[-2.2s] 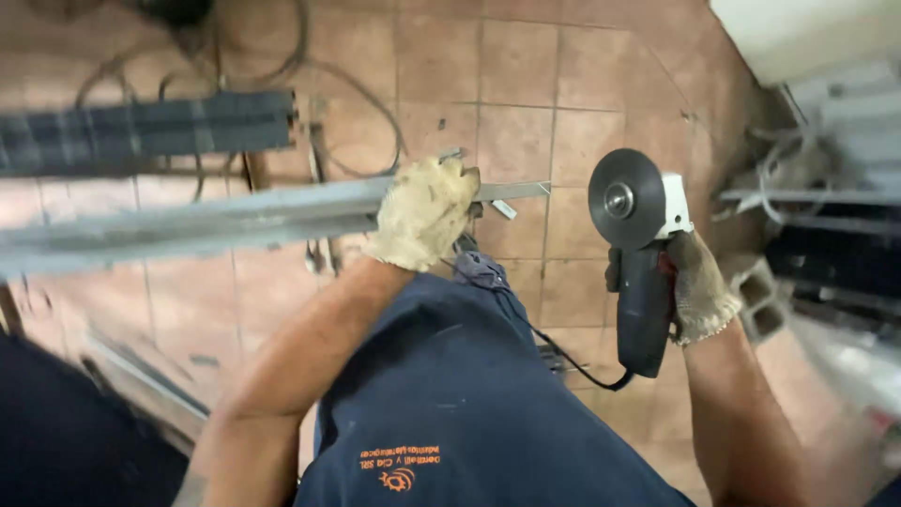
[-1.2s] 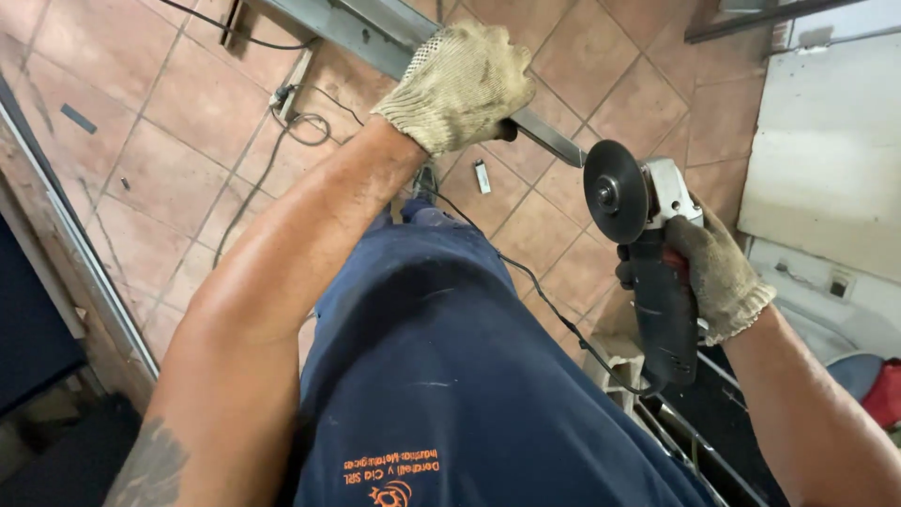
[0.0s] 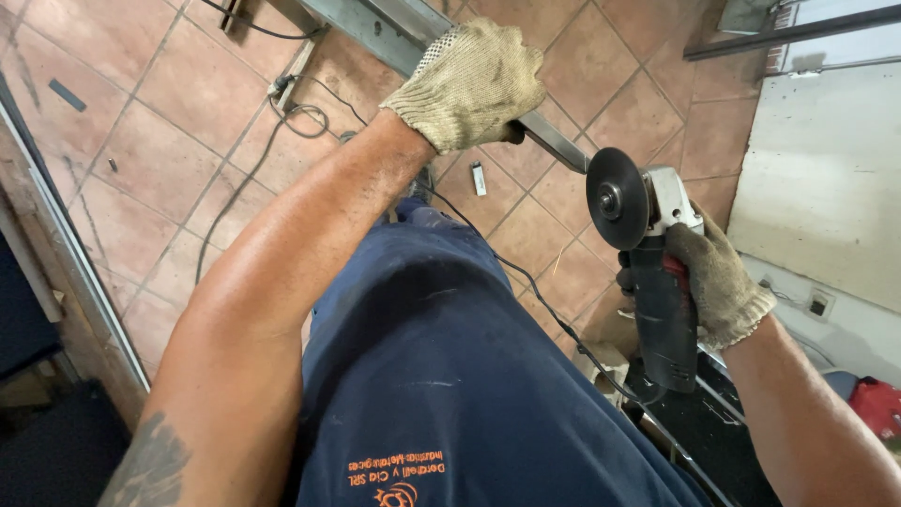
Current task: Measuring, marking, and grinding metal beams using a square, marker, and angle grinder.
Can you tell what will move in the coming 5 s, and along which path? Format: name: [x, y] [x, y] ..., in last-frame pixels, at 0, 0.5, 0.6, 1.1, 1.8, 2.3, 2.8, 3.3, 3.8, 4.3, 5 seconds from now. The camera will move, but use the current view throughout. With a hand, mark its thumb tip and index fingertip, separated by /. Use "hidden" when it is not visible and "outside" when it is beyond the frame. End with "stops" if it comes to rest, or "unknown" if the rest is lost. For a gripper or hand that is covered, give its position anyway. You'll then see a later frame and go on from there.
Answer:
left hand: [523, 135]/[505, 93] [521, 137]/[505, 89] [520, 138]/[504, 91] [522, 126]/[498, 95] [511, 116]/[496, 103] [515, 126]/[500, 102] [519, 135]/[501, 100] [514, 110]/[495, 105] [545, 87]/[545, 97] [524, 114]/[537, 102] [518, 146]/[532, 124]
right hand: [662, 233]/[645, 210] [664, 231]/[650, 205] [663, 230]/[647, 204] [662, 234]/[643, 216] [660, 226]/[645, 208] [668, 226]/[650, 214] [658, 220]/[644, 203] [641, 211]/[627, 205] [706, 254]/[650, 250] [660, 264]/[603, 250] [536, 319]/[520, 319]

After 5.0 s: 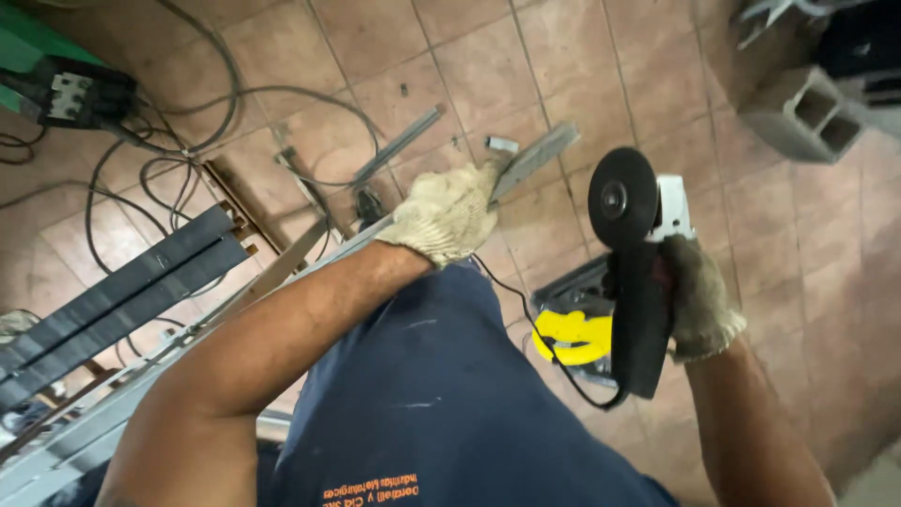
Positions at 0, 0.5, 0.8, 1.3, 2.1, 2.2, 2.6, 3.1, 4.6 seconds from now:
left hand: [501, 206]/[490, 184] [495, 206]/[499, 172] [493, 206]/[503, 166] [490, 203]/[498, 168] [490, 208]/[506, 161] [486, 204]/[500, 168] [486, 207]/[513, 156] [489, 206]/[514, 153] [490, 201]/[502, 156]
right hand: [664, 249]/[653, 261] [636, 211]/[636, 224] [611, 200]/[610, 218] [615, 200]/[603, 217] [632, 203]/[596, 219] [636, 204]/[596, 220] [658, 204]/[604, 220] [634, 204]/[597, 231] [625, 172]/[592, 195]

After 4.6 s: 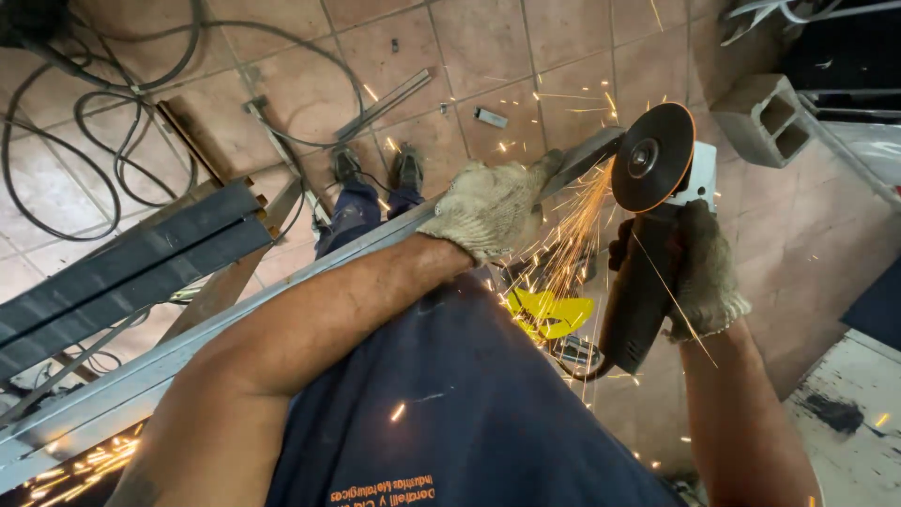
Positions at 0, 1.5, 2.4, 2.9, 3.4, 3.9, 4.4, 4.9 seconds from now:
left hand: [534, 203]/[551, 159] [561, 210]/[520, 181] [541, 206]/[510, 187] [539, 204]/[510, 187] [537, 204]/[509, 185] [539, 206]/[510, 184] [550, 205]/[514, 189] [548, 204]/[516, 188]
right hand: [681, 194]/[637, 209] [590, 261]/[630, 219] [588, 243]/[621, 205] [589, 250]/[624, 212] [597, 247]/[631, 211] [594, 245]/[628, 207] [598, 242]/[637, 203] [599, 234]/[636, 194]

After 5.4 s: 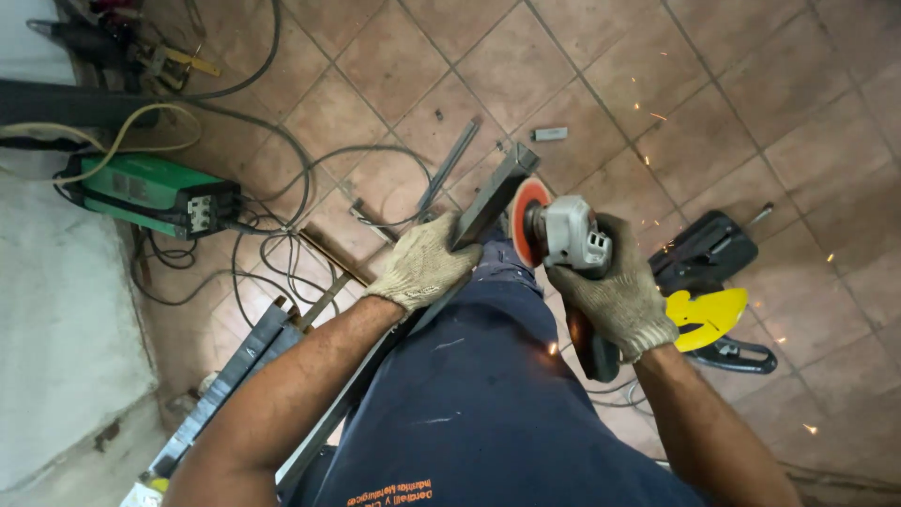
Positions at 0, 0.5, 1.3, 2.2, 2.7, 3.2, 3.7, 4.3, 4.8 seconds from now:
left hand: [479, 248]/[461, 238] [486, 249]/[462, 243] [483, 249]/[460, 244] [481, 254]/[464, 220] [502, 266]/[496, 192] [536, 220]/[535, 182] [516, 227]/[541, 193] [531, 220]/[532, 194] [513, 224]/[522, 186]
right hand: [546, 275]/[593, 222] [528, 268]/[577, 208] [525, 266]/[574, 203] [602, 256]/[640, 228] [602, 311]/[654, 282] [654, 296]/[680, 259] [684, 260]/[707, 221] [678, 248]/[704, 205] [700, 263]/[718, 221]

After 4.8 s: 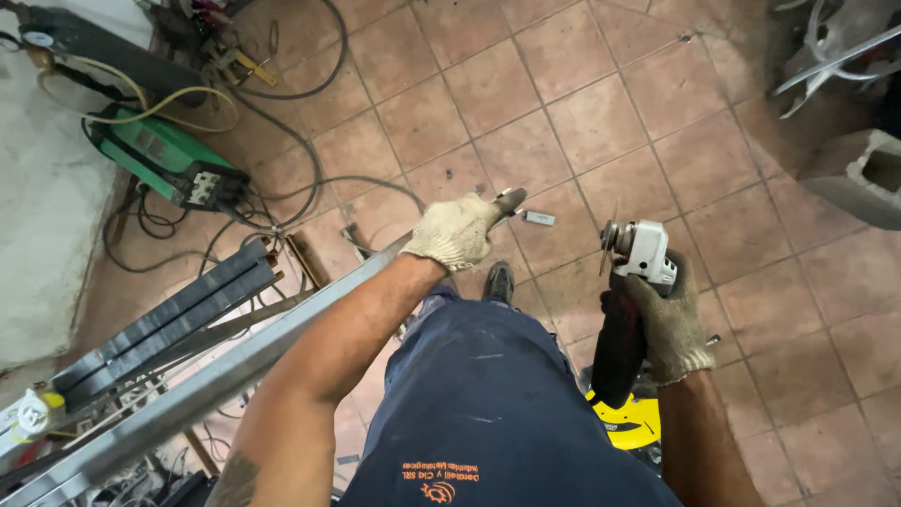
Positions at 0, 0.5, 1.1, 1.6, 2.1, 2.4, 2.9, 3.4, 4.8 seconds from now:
left hand: [488, 223]/[503, 192] [487, 225]/[505, 193] [499, 223]/[501, 190] [488, 232]/[500, 203] [490, 230]/[496, 205] [490, 228]/[493, 208] [496, 241]/[501, 197] [502, 249]/[508, 192] [500, 224]/[499, 201]
right hand: [627, 278]/[647, 253] [594, 275]/[627, 250] [590, 271]/[623, 247] [590, 275]/[621, 250] [585, 272]/[617, 245] [585, 271]/[618, 245] [585, 270]/[616, 245] [582, 269]/[614, 243] [575, 276]/[607, 249]

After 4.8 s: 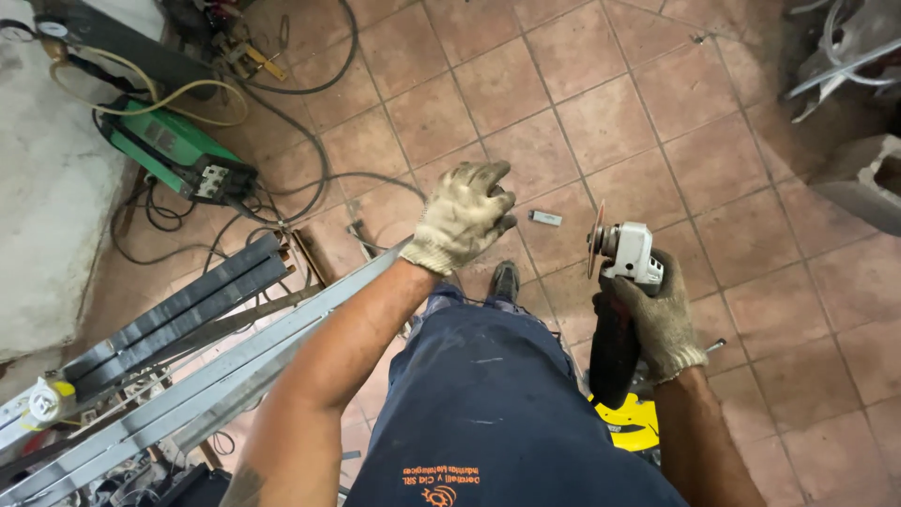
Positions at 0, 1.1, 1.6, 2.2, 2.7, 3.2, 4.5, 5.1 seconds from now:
left hand: [514, 224]/[513, 201] [516, 209]/[518, 199] [507, 242]/[480, 200] [464, 271]/[443, 228] [469, 262]/[447, 230] stops
right hand: [590, 277]/[622, 251] [581, 268]/[614, 244] [583, 274]/[621, 248] [569, 290]/[576, 222] [564, 248]/[561, 186] [558, 245]/[541, 178] stops

